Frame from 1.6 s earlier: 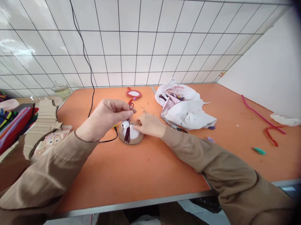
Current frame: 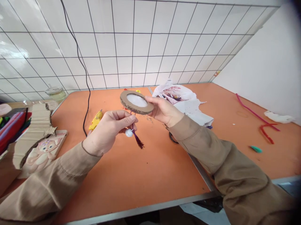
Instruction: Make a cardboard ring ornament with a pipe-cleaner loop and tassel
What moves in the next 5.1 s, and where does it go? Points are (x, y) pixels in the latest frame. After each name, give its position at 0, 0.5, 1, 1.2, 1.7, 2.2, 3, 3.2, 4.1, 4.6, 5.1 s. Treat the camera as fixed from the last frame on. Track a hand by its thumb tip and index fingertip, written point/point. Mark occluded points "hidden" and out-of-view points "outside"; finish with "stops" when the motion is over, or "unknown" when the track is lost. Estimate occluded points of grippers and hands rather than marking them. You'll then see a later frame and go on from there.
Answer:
cardboard ring with white center and yellow loop: (137, 102) (134, 106) (134, 109) (133, 109) (134, 107) (136, 104) (133, 104) (131, 102) (133, 103) stops
dark purple tassel: (138, 139) (133, 132) (124, 137) (137, 132) (134, 128) (125, 130) (131, 132) (131, 126) (127, 131) (127, 133) (130, 136)
small white bell: (129, 133) (133, 137) (128, 132) (136, 129) (129, 125) (133, 124) (136, 126) (133, 126) (134, 129) (134, 130) (136, 130)
left hand: (139, 116)/(135, 125) (138, 121)/(135, 128) (135, 123)/(133, 130) (137, 120)/(135, 127) (131, 115)/(131, 122) (136, 116)/(133, 122) (138, 117)/(138, 123) (137, 116)/(137, 121) (138, 117)/(136, 125) (139, 119)/(138, 126) (140, 120)/(138, 126)
right hand: (142, 97)/(141, 98) (140, 100)/(145, 102) (140, 102)/(144, 103) (140, 103)/(144, 103) (141, 100)/(146, 101) (144, 95)/(148, 98) (144, 97)/(142, 91) (141, 102)/(143, 88) (131, 115)/(133, 96) (131, 114)/(134, 105) (133, 111)/(134, 107)

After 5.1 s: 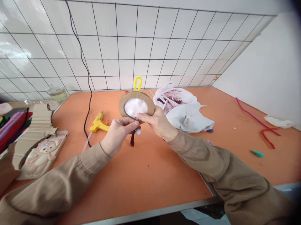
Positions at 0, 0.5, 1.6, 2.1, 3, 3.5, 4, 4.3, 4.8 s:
cardboard ring with white center and yellow loop: (136, 107) (137, 108) (141, 103) (138, 107) (140, 105) (138, 105) (136, 107) stops
small white bell: (138, 132) (138, 133) (142, 132) (139, 130) (140, 128) (140, 127) (137, 128) stops
left hand: (142, 122)/(141, 128) (139, 120)/(141, 126) (143, 125)/(143, 127) (141, 123)/(139, 129) (140, 122)/(142, 123) (139, 114)/(141, 117) (143, 120)/(140, 121) (140, 118)/(138, 118) (141, 119)/(138, 121)
right hand: (135, 113)/(136, 108) (136, 117)/(138, 112) (139, 112)/(141, 103) (139, 107)/(136, 106) (138, 111)/(140, 104) (138, 112)/(147, 89) (137, 114)/(144, 90) (141, 111)/(140, 99) (140, 113)/(140, 117)

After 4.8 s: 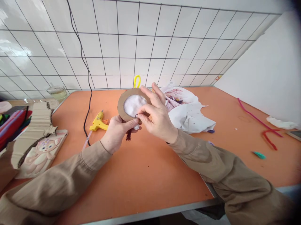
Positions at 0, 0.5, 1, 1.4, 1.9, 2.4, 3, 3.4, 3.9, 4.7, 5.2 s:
cardboard ring with white center and yellow loop: (135, 106) (137, 108) (137, 109) (138, 109) (137, 107) (140, 108) (142, 104) (142, 107) (144, 105) (143, 107) (139, 111)
dark purple tassel: (129, 134) (136, 135) (137, 137) (137, 139) (135, 136) (136, 134) (136, 136) (137, 139) (140, 138) (141, 138) (136, 141)
small white bell: (136, 127) (141, 129) (143, 130) (143, 131) (141, 129) (142, 129) (144, 126) (140, 127) (141, 124) (138, 126) (134, 132)
left hand: (141, 119)/(138, 121) (143, 120)/(142, 120) (146, 122)/(143, 121) (145, 123)/(143, 120) (143, 120)/(139, 117) (144, 121)/(142, 122) (146, 123)/(144, 129) (150, 127)/(143, 129) (147, 125)/(147, 130) (146, 126)/(147, 128) (139, 127)/(142, 133)
right hand: (140, 112)/(141, 117) (142, 110)/(142, 114) (140, 111)/(141, 117) (140, 111)/(141, 116) (140, 108)/(140, 95) (136, 113)/(138, 106) (139, 110)/(140, 108) (137, 111)/(140, 105) (139, 110)/(141, 106) (138, 112)/(141, 111) (135, 116)/(135, 111)

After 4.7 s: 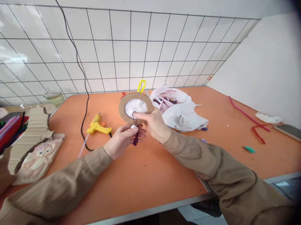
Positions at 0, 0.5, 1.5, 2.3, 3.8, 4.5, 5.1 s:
cardboard ring with white center and yellow loop: (136, 109) (133, 112) (127, 136) stops
dark purple tassel: (136, 138) (132, 142) (124, 125) (124, 133) (123, 130) (122, 132) (121, 139)
small white bell: (134, 127) (130, 133) (126, 120) hidden (126, 123) hidden hidden
small pink bell: hidden hidden hidden hidden hidden (128, 124) (128, 134)
left hand: (140, 126)/(143, 129) (135, 128)/(138, 134) (129, 111)/(130, 126) (135, 117)/(133, 133) (127, 115)/(130, 129) (128, 115)/(130, 129) (130, 118)/(132, 133)

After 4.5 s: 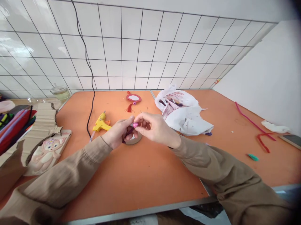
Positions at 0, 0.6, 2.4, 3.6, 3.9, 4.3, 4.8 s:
dark purple tassel: (129, 132) (127, 138) (129, 136) (129, 136) (130, 134) (130, 135) (123, 134)
small white bell: hidden hidden (135, 127) (135, 126) (135, 125) (146, 111) (157, 96)
small pink bell: (135, 125) (134, 134) hidden hidden hidden hidden hidden
left hand: (135, 115)/(136, 129) (136, 118)/(138, 133) (140, 118)/(138, 132) (139, 117)/(140, 133) (141, 115)/(140, 132) (140, 115)/(141, 131) (136, 117)/(134, 124)
right hand: (136, 128)/(136, 127) (135, 136)/(131, 137) unknown

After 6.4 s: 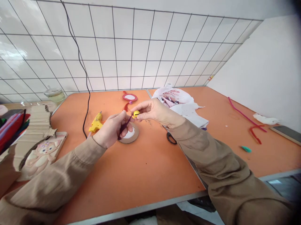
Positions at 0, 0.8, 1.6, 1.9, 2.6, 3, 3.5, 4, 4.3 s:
dark purple tassel: (125, 127) (124, 126) (125, 127) (124, 128) (153, 120) (146, 129) (145, 125) (133, 130) (150, 135)
small yellow bell: (136, 113) (136, 115) (135, 115) (135, 114) (152, 93) (133, 112) (134, 109) (133, 114) (133, 122)
left hand: (129, 111)/(133, 121) (130, 113)/(131, 123) (132, 114)/(132, 123) (126, 106)/(133, 121) (136, 119)/(137, 121) (130, 110)/(130, 119) (119, 99)/(114, 86) (130, 109)/(129, 118) (113, 96)/(117, 103)
right hand: (135, 119)/(131, 113) (136, 122)/(131, 111) (134, 119)/(128, 108) (134, 118)/(131, 113) (150, 93)/(149, 95) (131, 113)/(133, 113) (131, 114)/(132, 109) (130, 119)/(128, 114) (134, 123)/(130, 124)

